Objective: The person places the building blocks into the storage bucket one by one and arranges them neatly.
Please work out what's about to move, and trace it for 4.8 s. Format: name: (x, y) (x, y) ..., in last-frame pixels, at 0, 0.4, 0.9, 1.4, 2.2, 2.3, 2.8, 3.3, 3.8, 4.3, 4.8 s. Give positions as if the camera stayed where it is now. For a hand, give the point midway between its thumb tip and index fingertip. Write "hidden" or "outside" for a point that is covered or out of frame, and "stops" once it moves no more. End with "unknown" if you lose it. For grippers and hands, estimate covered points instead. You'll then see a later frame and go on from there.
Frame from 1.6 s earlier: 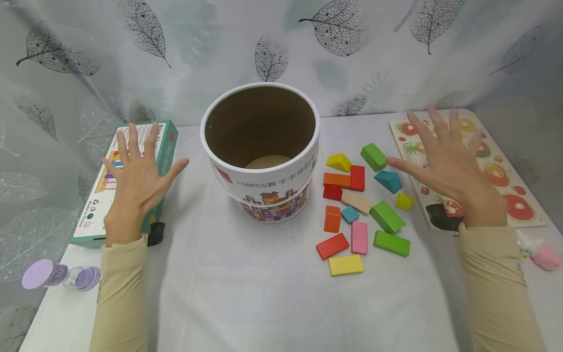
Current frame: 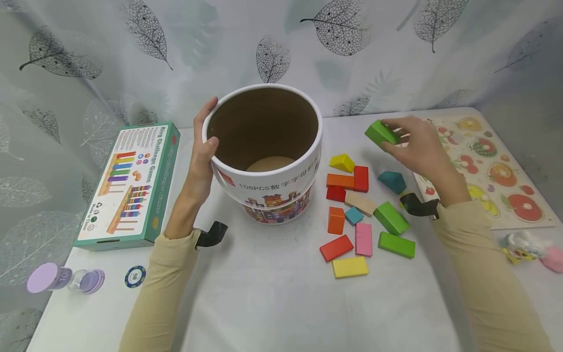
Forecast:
green triangular block: (382, 135) (351, 96) (294, 103) (253, 167) hidden hidden hidden hidden hidden hidden hidden
teal triangular block: (392, 181) (392, 181) (392, 181) (392, 181) (392, 181) (389, 182) (388, 176) (328, 104) (277, 113) hidden hidden
right hand: (385, 133) (360, 98) (302, 103) (315, 106) (394, 177) (395, 179) (394, 174) (346, 107) (293, 114) (299, 128) (371, 176)

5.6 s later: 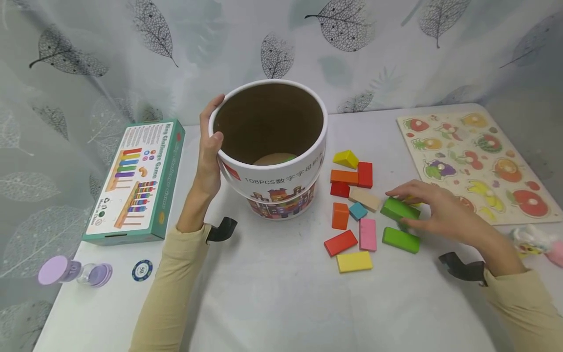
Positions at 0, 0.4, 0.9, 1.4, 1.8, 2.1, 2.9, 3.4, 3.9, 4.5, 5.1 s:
green triangular block: (400, 210) (404, 211) (381, 124) (299, 101) (301, 108) (273, 158) stops
green rectangular block: (401, 240) (401, 240) (401, 240) (401, 240) (401, 240) (401, 240) (401, 240) (402, 237) (402, 197) (293, 110) hidden
right hand: (396, 211) (400, 214) (380, 129) (299, 102) (299, 109) (307, 112) (393, 223) (397, 241) (403, 201) (301, 111) (302, 106)

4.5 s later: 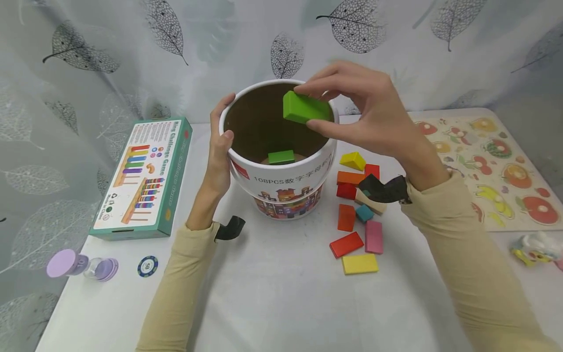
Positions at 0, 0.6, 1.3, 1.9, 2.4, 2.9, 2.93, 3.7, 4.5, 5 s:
red rectangular block: (372, 171) (372, 171) (372, 171) (376, 179) (398, 118) (301, 99) (299, 100) hidden hidden hidden
right hand: (313, 110) (314, 105) (372, 163) (373, 180) (387, 123) (305, 100) (304, 100) (324, 104) (358, 150) (356, 162)

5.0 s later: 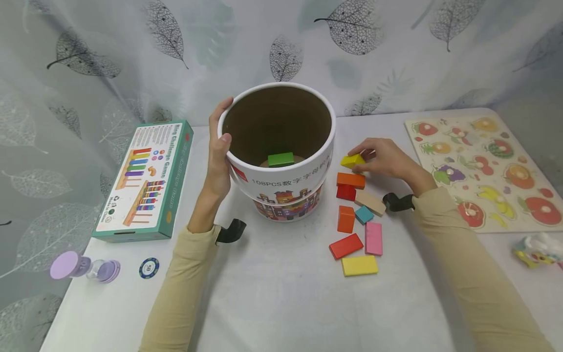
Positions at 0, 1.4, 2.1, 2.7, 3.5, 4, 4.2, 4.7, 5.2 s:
yellow triangular block: (353, 160) (293, 99) (295, 135) (297, 160) stops
long orange rectangular block: (351, 180) (351, 180) (351, 180) (351, 180) (363, 163) (334, 96) (301, 103) hidden hidden
right hand: (355, 163) (301, 100) (326, 108) (355, 173) (365, 164) (339, 98) (306, 103) (301, 107) (352, 149)

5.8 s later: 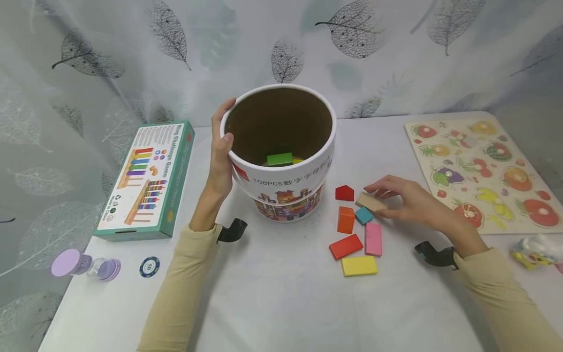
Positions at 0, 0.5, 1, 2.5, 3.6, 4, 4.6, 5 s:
natural wood block: (371, 203) (373, 200) (359, 106) hidden hidden hidden hidden hidden
small red triangular block: (345, 194) (345, 194) (345, 194) (345, 194) (357, 153) (325, 97) hidden hidden
right hand: (374, 203) (375, 198) (365, 111) (349, 165) (358, 156) (331, 103) (310, 115) (343, 143)

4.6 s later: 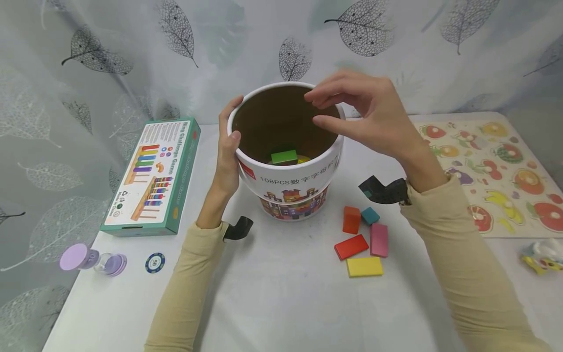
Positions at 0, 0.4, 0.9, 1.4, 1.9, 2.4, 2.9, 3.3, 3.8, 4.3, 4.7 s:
short orange block: (352, 220) (352, 220) (352, 220) (349, 221) (351, 203) (357, 114) (309, 116) (293, 161) stops
right hand: (319, 113) (352, 142) (363, 209) (350, 223) (356, 205) (367, 120) (323, 113) (341, 123) (376, 199) (369, 215) (368, 215)

